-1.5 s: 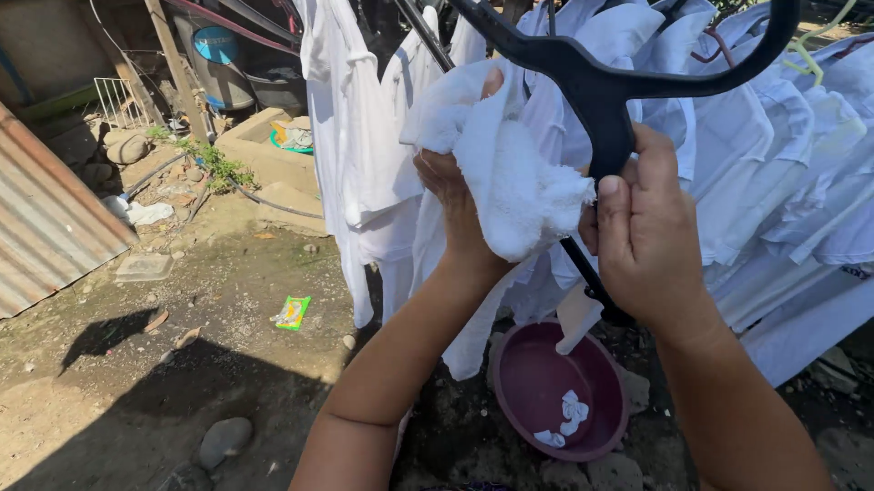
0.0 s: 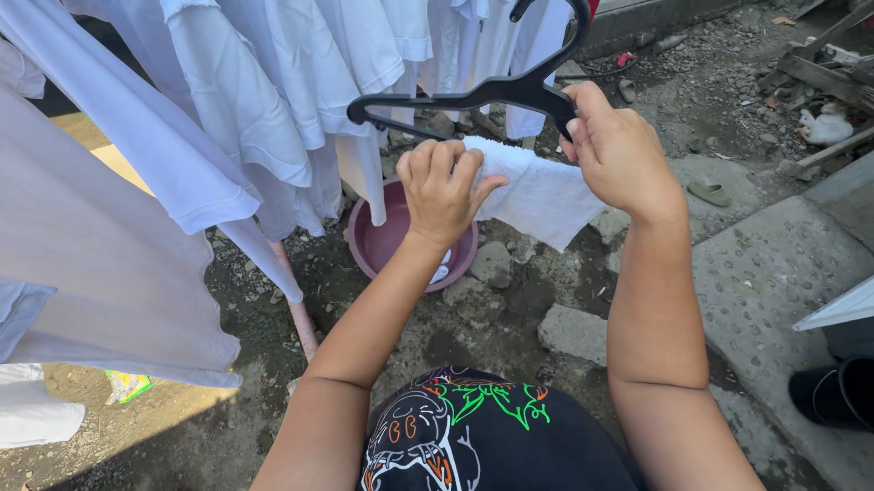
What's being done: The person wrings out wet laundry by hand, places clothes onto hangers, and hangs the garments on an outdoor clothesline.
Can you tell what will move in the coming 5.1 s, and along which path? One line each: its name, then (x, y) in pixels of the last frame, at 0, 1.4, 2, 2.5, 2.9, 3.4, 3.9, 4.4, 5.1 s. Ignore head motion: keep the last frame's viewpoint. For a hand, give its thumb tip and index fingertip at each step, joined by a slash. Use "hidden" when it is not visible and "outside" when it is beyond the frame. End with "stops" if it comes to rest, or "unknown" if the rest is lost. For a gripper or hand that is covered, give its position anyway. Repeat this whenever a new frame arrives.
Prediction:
black plastic hanger: (519, 93) (552, 121) (464, 194) (485, 134) (459, 132) (396, 190) (138, 225) hidden hidden
small white towel: (535, 194) (522, 224) (479, 283) (473, 226) (468, 254) (470, 319) (347, 345) hidden hidden
left hand: (502, 179)/(476, 154) (451, 132)/(447, 129) (514, 218)/(504, 217) (484, 210)/(467, 189) (468, 221)/(436, 209) (424, 306)/(373, 306) (170, 456)/(70, 464) unknown
right hand: (569, 124)/(560, 101) (598, 160)/(589, 140) (516, 211)/(509, 187) (536, 208)/(544, 163) (559, 221)/(561, 202) (592, 241)/(555, 215) (466, 238)/(427, 244) unknown

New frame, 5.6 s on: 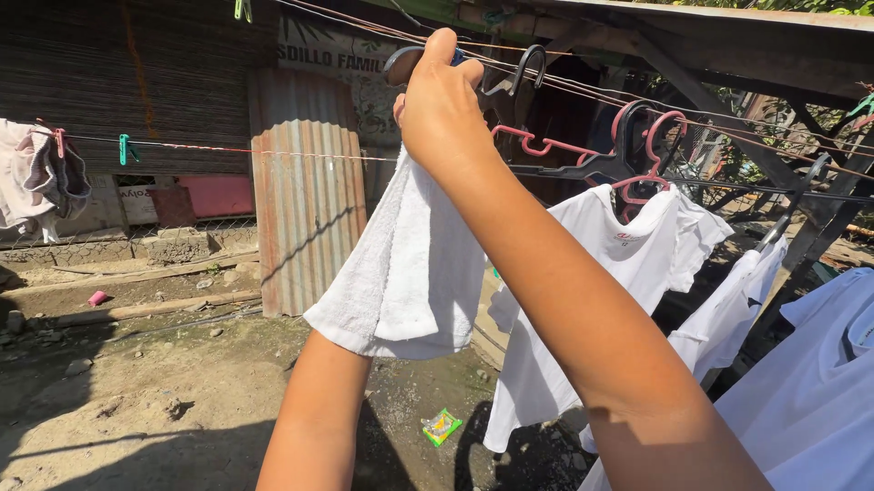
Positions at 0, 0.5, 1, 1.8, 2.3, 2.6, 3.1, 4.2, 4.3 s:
black plastic hanger: (471, 68) (506, 100) (580, 131) (591, 110) (591, 110) (591, 110) hidden hidden hidden
small white towel: (410, 266) (447, 235) (508, 210) (508, 210) (508, 210) (508, 210) hidden hidden hidden
bunch of black and pink hangers: (587, 161) (587, 161) (587, 161) (630, 187) (606, 183) (588, 171) hidden hidden hidden
white T-shirt on a pink hanger: (608, 273) (608, 273) (608, 273) (618, 301) (631, 313) (643, 324) (750, 471) hidden hidden
left hand: (421, 151)/(448, 153) (417, 166)/(451, 169) (473, 157)/(464, 139) (669, 155)/(663, 169) (621, 151)/(616, 165) (602, 133)/(596, 157) (459, 298)/(484, 289) outside outside
right hand: (408, 98)/(439, 55) (416, 131)/(452, 92) (615, 177)/(612, 166) (671, 187)/(685, 171) (705, 206)/(701, 188) (696, 204)/(710, 183) outside outside outside

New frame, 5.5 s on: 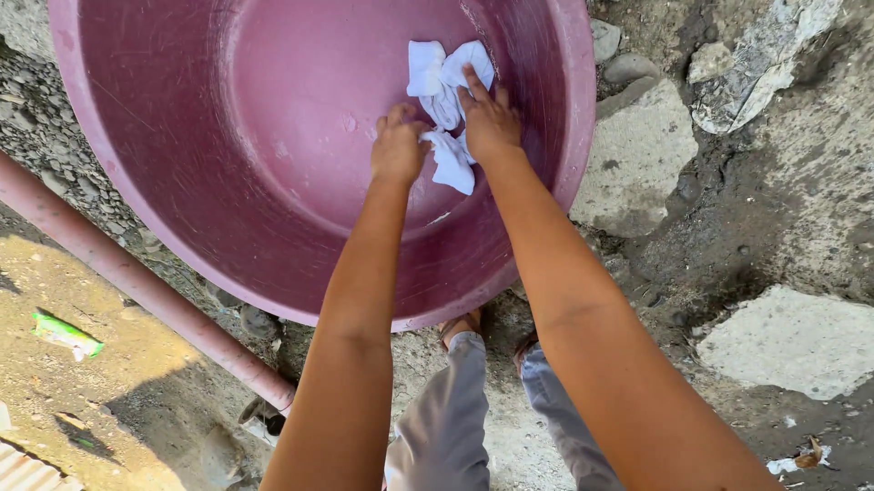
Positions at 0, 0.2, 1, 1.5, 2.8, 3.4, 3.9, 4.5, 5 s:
bunch of small white socks: (447, 109) (446, 107) (434, 250) (423, 337) outside hidden hidden hidden hidden
left hand: (433, 151)/(433, 132) (426, 129)/(427, 120) (416, 253)/(404, 249) (389, 328)/(385, 314) outside unknown
right hand: (478, 118)/(460, 90) (477, 124)/(474, 112) (430, 252)/(446, 234) (453, 298)/(450, 280) outside unknown

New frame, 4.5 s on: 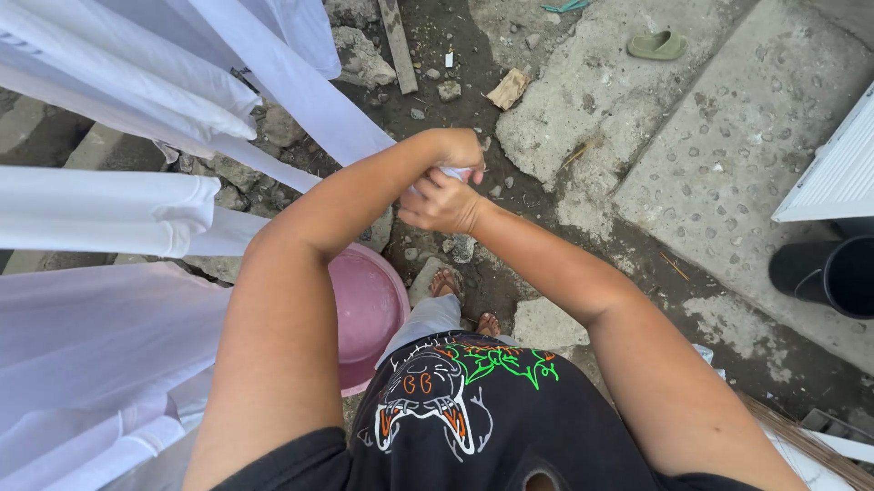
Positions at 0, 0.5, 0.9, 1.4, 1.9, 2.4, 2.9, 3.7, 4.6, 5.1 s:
bunch of small white socks: (451, 175) hidden hidden hidden hidden hidden hidden hidden outside outside
left hand: (477, 172)/(478, 180) (481, 153)/(484, 151) (490, 143)/(493, 145) (493, 135)/(494, 138) (501, 92)/(500, 95) (552, 8)/(552, 15) outside outside outside outside
right hand: (417, 214)/(417, 209) (428, 181)/(434, 174) (442, 185)/(447, 179) (447, 181)/(452, 177) (451, 144)/(457, 139) (500, 56)/(506, 56) (518, 10)/(522, 8) outside outside outside

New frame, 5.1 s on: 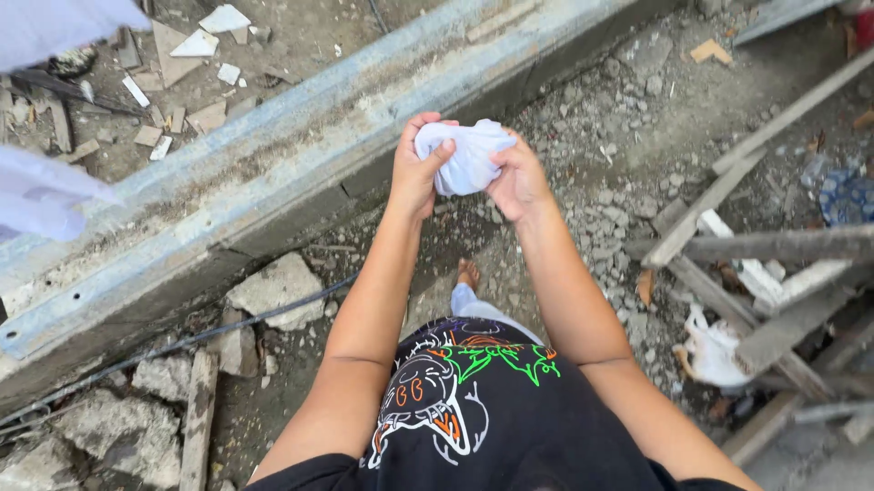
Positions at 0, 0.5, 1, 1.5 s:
bunch of small white socks: (464, 154) (463, 37) outside outside
left hand: (454, 149)/(440, 124) (447, 2)/outside outside outside
right hand: (497, 157)/(489, 132) (484, 48)/(483, 14) outside outside

